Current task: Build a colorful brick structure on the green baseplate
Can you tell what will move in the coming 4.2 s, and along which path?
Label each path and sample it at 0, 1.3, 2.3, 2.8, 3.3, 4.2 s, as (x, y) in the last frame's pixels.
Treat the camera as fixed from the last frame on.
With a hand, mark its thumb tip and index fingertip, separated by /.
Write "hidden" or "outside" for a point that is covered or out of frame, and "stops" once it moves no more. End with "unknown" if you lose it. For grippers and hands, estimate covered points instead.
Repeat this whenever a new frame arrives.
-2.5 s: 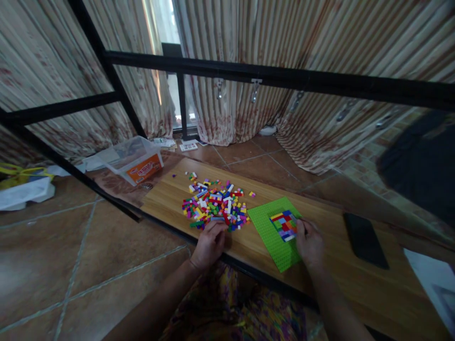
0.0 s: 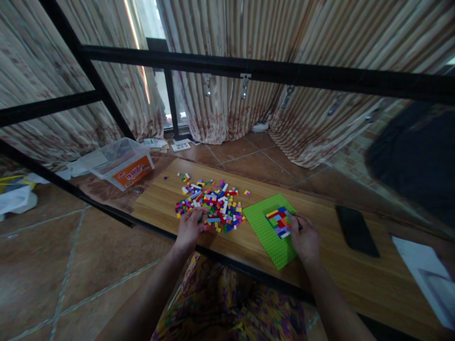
dark green brick: hidden hidden (240, 222) (275, 228) (281, 229) hidden
left hand: (205, 210)/(207, 212) (211, 200)/(215, 207) (246, 227)/(250, 220) (281, 233)/(286, 230) (281, 232)/(284, 233) (282, 229)/(287, 236)

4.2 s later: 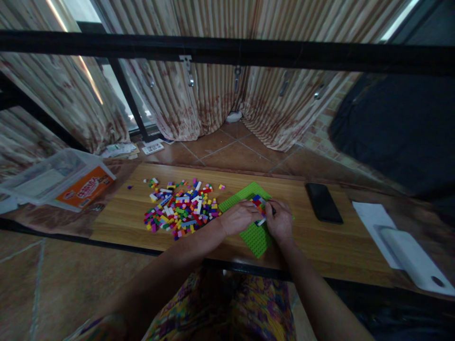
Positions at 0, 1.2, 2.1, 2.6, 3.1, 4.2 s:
right hand: (267, 204)/(263, 205) (267, 204)/(264, 205) (262, 212)/(264, 202) (263, 215)/(264, 201) stops

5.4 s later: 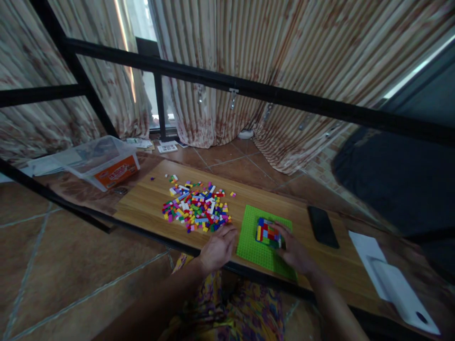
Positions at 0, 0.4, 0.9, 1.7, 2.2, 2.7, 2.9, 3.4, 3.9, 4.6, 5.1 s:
green baseplate with brick structure: (266, 242) (256, 236) stops
dark green brick: (272, 243) (261, 240) stops
small pale pink brick: hidden hidden hidden hidden hidden hidden (230, 216) (277, 229) (265, 234) stops
left hand: (232, 241)/(241, 233) (235, 241)/(240, 231) (236, 243)/(241, 233) (236, 243)/(241, 235) (236, 246)/(240, 245) (235, 248)/(239, 247) (235, 247)/(239, 247) (236, 245)/(240, 244) stops
right hand: (279, 249)/(269, 227) (269, 237)/(270, 224) (269, 235)/(269, 229) (268, 237)/(269, 229) (243, 225)/(239, 221) (231, 219)/(227, 218) (233, 216)/(230, 217) (276, 230)/(276, 227) (268, 238)/(267, 236) stops

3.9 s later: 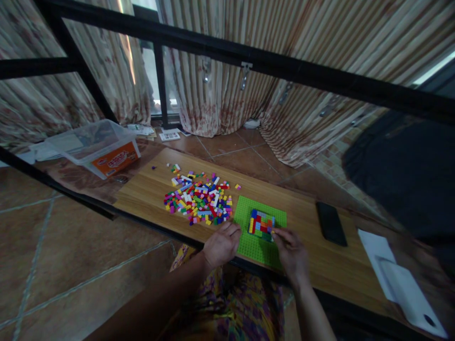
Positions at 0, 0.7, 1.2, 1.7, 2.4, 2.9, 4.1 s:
small pale pink brick: (270, 229) (269, 231) (268, 232) (268, 230) (268, 229) (268, 230) (250, 221)
right hand: (274, 233)/(272, 231) (270, 233)/(270, 231) (270, 232)/(269, 231) (270, 232)/(268, 232) (268, 231)/(268, 231) (270, 231)/(269, 230) (252, 223)/(250, 222)

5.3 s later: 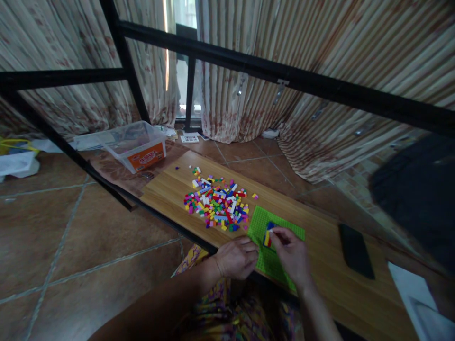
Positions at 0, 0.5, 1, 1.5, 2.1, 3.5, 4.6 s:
small pale pink brick: (270, 231) (297, 249) (298, 253) (301, 249) (288, 245) stops
right hand: (271, 233)/(270, 233) (298, 250)/(296, 254) (299, 255)/(298, 250) (300, 252)/(298, 253) (292, 251)/(287, 248) (288, 248)/(285, 245) (290, 250)/(282, 246)

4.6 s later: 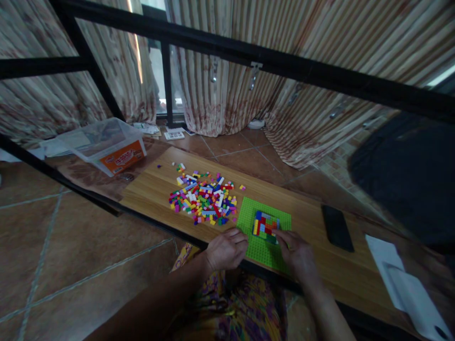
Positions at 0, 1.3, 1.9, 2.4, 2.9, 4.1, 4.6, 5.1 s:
long light blue brick: hidden hidden hidden hidden (193, 183) (264, 212) (264, 212) (240, 208)
left hand: (246, 250)/(245, 252) (246, 249)/(246, 252) (213, 228)/(219, 226) (172, 198)/(173, 190) (188, 189)/(191, 186) (259, 211)/(264, 211) (260, 211)/(264, 214) (236, 212)/(243, 209)
right hand: (277, 236)/(270, 233) (275, 232)/(275, 227) (295, 238)/(294, 235) (294, 240)/(292, 236) (294, 239)/(292, 235) stops

